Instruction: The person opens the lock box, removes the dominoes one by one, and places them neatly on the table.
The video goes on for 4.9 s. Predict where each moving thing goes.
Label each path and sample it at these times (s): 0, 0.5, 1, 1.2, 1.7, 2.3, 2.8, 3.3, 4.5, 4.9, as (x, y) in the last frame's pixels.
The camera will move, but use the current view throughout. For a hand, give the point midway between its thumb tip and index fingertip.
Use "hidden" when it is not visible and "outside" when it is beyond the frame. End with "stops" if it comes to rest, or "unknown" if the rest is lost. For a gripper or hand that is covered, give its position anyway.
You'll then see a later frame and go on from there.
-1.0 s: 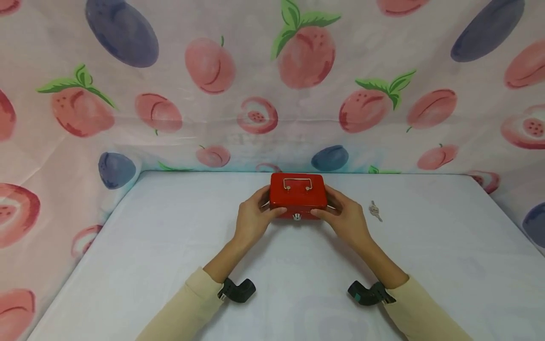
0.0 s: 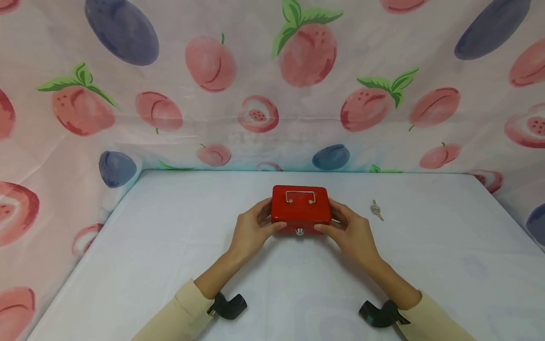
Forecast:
red metal lock box: (301, 209) (301, 214) (301, 219) (300, 220) (301, 223) stops
left hand: (281, 210) (281, 214) (281, 219) (280, 220) (282, 223) (282, 225) (282, 227) (282, 228) (278, 227) (276, 227)
right hand: (324, 212) (324, 217) (324, 222) (323, 224) (324, 227) stops

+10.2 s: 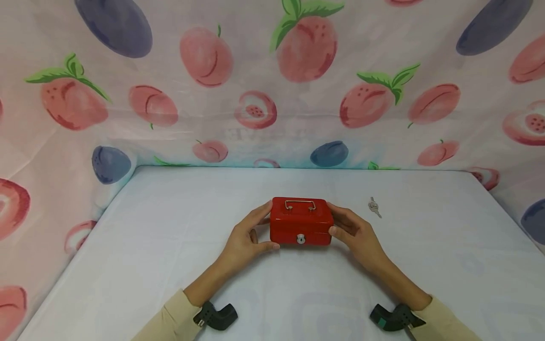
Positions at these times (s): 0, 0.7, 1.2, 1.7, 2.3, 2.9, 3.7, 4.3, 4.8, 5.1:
red metal lock box: (301, 222) (301, 220) (301, 219) (301, 218) (301, 217) (301, 214) (301, 210) stops
left hand: (277, 224) (276, 224) (275, 223) (276, 221) (277, 220) (277, 216) (278, 209) stops

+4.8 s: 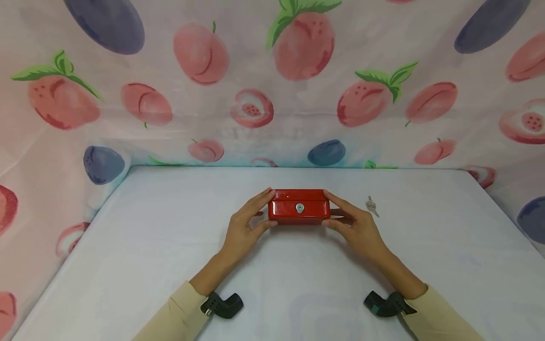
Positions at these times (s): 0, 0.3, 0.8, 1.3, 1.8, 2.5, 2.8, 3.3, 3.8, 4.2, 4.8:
right hand: (326, 208) (326, 208) (335, 204) (362, 195) (375, 198) (371, 202) (369, 203) (365, 203) (368, 206) (367, 201) (362, 194)

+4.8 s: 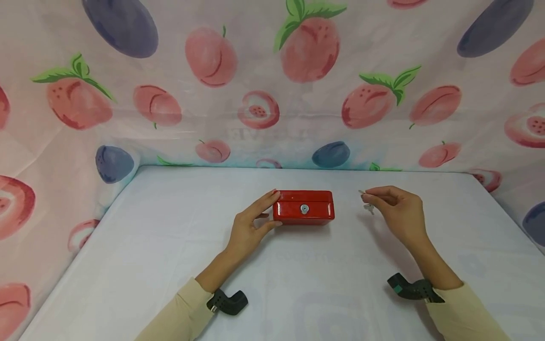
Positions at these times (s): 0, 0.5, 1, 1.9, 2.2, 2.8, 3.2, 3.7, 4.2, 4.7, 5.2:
small silver keys on a ring: (368, 201) (365, 200) (358, 199) (346, 207) (342, 208) (333, 212) (327, 211) (320, 213) (318, 214) (315, 212) (310, 214)
right hand: (366, 195) (365, 193) (361, 191) (350, 199) (344, 200) (336, 204) (329, 203) (320, 207) (318, 208) (316, 206) (311, 206)

